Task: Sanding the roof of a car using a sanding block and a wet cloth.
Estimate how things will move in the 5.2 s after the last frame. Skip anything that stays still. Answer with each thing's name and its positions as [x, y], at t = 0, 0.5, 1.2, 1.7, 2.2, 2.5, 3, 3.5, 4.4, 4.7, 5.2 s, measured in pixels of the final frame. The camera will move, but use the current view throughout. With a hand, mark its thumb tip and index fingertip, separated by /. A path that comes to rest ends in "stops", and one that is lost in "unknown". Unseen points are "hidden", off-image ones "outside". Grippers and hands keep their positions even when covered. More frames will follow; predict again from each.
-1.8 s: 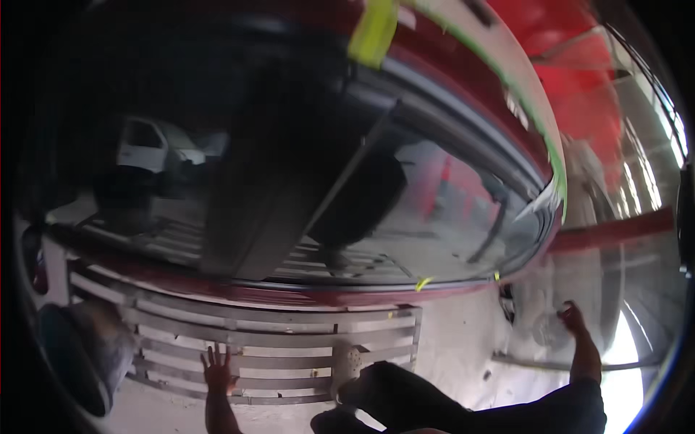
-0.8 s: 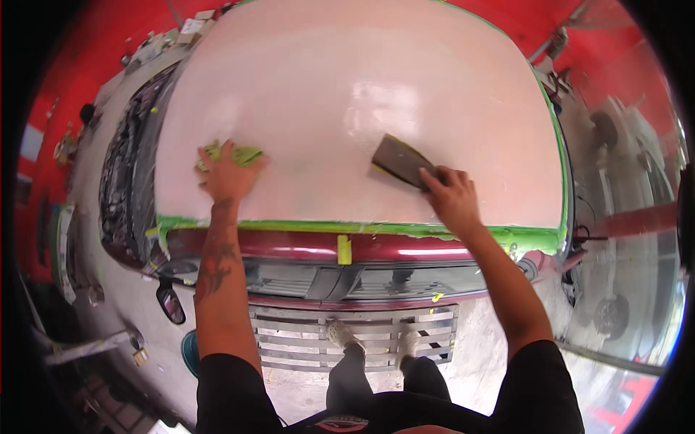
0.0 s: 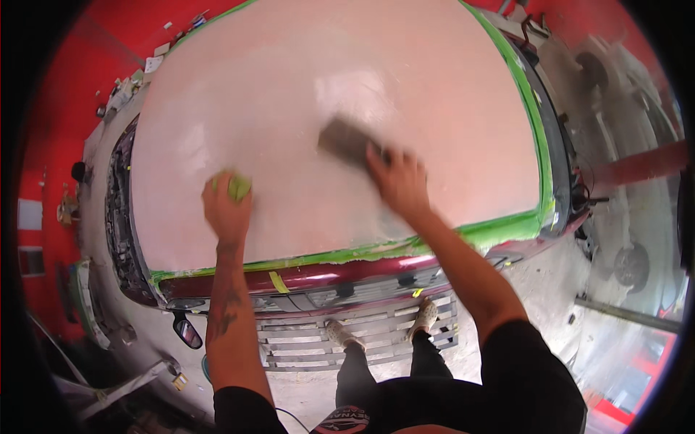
dark sanding block: [367, 151] [344, 185] [267, 124] [256, 108] [251, 100] [303, 213] [309, 194] [324, 153] [257, 93] [340, 203] [322, 208]
green cloth: [232, 187] [213, 223] [220, 212] [222, 210] [222, 211] [219, 222] [217, 224] [214, 225] [220, 217] [220, 216] [168, 264]
left hand: [246, 188]/[230, 174] [236, 226]/[212, 208] [248, 213]/[225, 196] [253, 210]/[228, 194] [252, 215]/[229, 198] [249, 227]/[227, 209] [247, 231]/[225, 213] [240, 234]/[220, 216] [248, 222]/[227, 205] [250, 218]/[228, 202] [187, 244]/[167, 248]
right hand: [377, 177]/[368, 152] [379, 199]/[353, 185] [299, 136]/[277, 121] [285, 119]/[265, 102] [281, 103]/[262, 91] [335, 224]/[312, 214] [341, 207]/[318, 188] [352, 176]/[334, 153] [282, 110]/[266, 95] [368, 215]/[341, 201] [356, 218]/[326, 216]

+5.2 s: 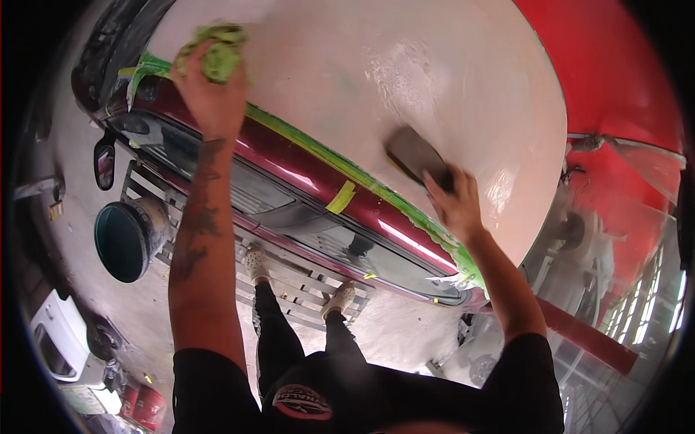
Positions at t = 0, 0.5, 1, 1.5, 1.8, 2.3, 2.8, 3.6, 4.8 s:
dark sanding block: [427, 166] [382, 143] [323, 110] [279, 70] [330, 111] [343, 122] [334, 114] [301, 104] [292, 74]
green cloth: [215, 55] [197, 71] [205, 73] [194, 76] [185, 89] [178, 92] [177, 91] [171, 98] [179, 89]
left hand: [257, 58]/[229, 37] [221, 64]/[191, 60] [224, 64]/[194, 60] [202, 72]/[181, 73] [182, 90]/[171, 87] [182, 95]/[166, 98] [177, 94]/[166, 91] [171, 103]/[160, 103] [187, 80]/[167, 86]
right hand: [432, 194]/[423, 174] [392, 175]/[376, 153] [340, 143]/[314, 122] [291, 99]/[270, 80] [346, 145]/[318, 122] [359, 154]/[331, 135] [351, 147]/[323, 127] [321, 135]/[291, 117] [318, 101]/[288, 81]

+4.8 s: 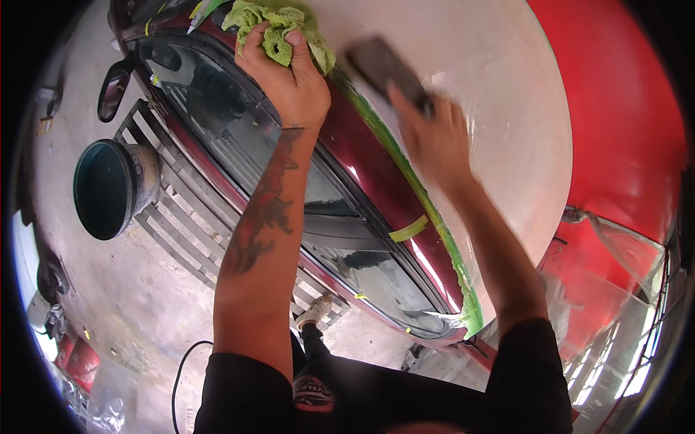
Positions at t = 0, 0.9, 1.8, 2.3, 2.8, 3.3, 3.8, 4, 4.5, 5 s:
dark sanding block: [395, 85] [426, 149] [413, 53] [419, 88] [419, 63] [399, 74] [401, 116] [430, 30] [458, 36] [418, 13]
green cloth: [279, 36] [293, 28] [289, 26] [290, 30] [285, 30] [283, 33] [285, 31] [302, 22] [304, 27] [301, 30]
left hand: [300, 30]/[261, 25] [334, 38]/[304, 16] [334, 36]/[304, 16] [329, 37]/[300, 18] [330, 42]/[302, 21] [327, 46]/[299, 25] [334, 46]/[307, 23] [349, 40]/[323, 16] [343, 42]/[317, 17] [343, 51]/[319, 24]
right hand: [407, 122]/[391, 90] [430, 180]/[419, 152] [411, 74]/[411, 38] [417, 117]/[417, 89] [412, 84]/[416, 59] [389, 93]/[390, 62] [398, 136]/[394, 102] [417, 49]/[416, 20] [446, 41]/[451, 18] [404, 18]/outside

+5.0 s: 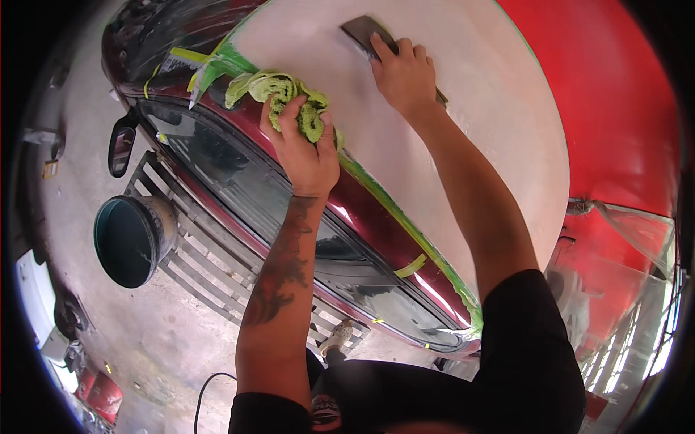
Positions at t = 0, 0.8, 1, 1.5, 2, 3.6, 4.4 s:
dark sanding block: [391, 56] [360, 95] [359, 26] [359, 64] [384, 76] [394, 154] [443, 119]
green cloth: [286, 102] [283, 107] [287, 106] [276, 107] [275, 104] [271, 109] [288, 112]
left hand: [327, 116]/[301, 95] [330, 129]/[305, 106] [336, 127]/[309, 102] [323, 127]/[297, 104] [319, 125]/[296, 103] [320, 122]/[300, 101] [337, 137]/[317, 111]
right hand: [378, 64]/[375, 38] [356, 114]/[339, 79] [344, 43]/[342, 20] [349, 76]/[339, 46] [376, 88]/[369, 60] [394, 163]/[388, 134] [443, 139]/[447, 108]

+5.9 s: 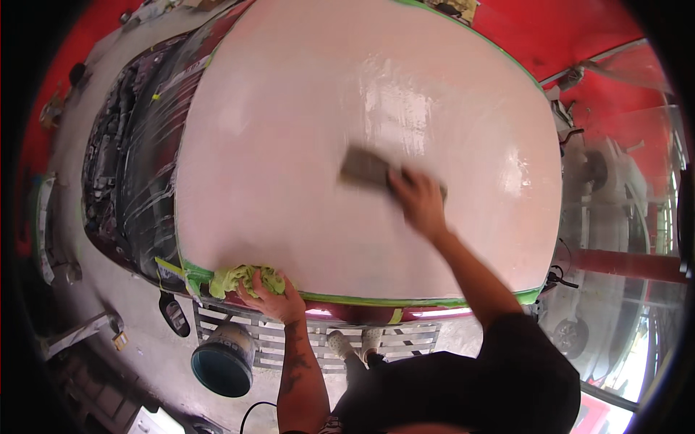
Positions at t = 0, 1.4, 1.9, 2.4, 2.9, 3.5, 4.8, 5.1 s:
dark sanding block: [389, 177] [299, 100] [279, 134] [248, 175] [259, 243] [242, 225] [227, 236] [220, 206]
green cloth: [248, 282] [259, 271] [264, 267] [263, 282] [302, 299] [311, 291] [307, 293] [304, 290]
left hand: [279, 273]/[255, 271] [296, 263]/[270, 260] [306, 261]/[282, 258] [292, 303]/[264, 285] [315, 313]/[300, 289] [322, 313]/[312, 289] [317, 312]/[305, 285] [319, 312]/[303, 288]
right hand: [407, 193]/[393, 171] [307, 129]/[295, 109] [298, 157]/[286, 134] [258, 193]/[239, 173] [261, 248]/[233, 240] [244, 236]/[218, 234] [220, 239]/[199, 235] [214, 217]/[198, 209]

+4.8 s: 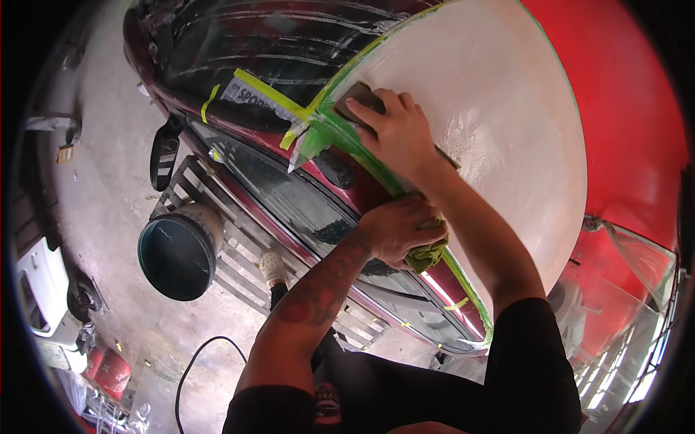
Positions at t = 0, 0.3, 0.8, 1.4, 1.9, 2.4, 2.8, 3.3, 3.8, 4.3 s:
dark sanding block: [391, 125] [410, 94] [405, 123] [413, 120] [412, 122] [441, 94] [454, 109] [460, 55] [465, 68] [468, 71]
green cloth: [425, 241] [430, 236] [428, 238] [435, 237] [433, 236] [436, 235] [436, 240] [441, 239] [437, 241] [431, 240]
left hand: [408, 263]/[446, 234] [413, 265]/[449, 236] [414, 263]/[450, 234] [416, 262]/[454, 233] [418, 262]/[453, 234] [419, 263]/[456, 233] [423, 264]/[456, 235] [419, 264]/[456, 233] stops
right hand: [373, 120]/[357, 94] [386, 95]/[377, 71] [385, 114]/[372, 90] [397, 134]/[378, 107] [389, 134]/[367, 108] [418, 93]/[406, 69] [436, 109]/[423, 83] [437, 62]/[431, 39] [438, 68]/[433, 46] [445, 68]/[440, 44]

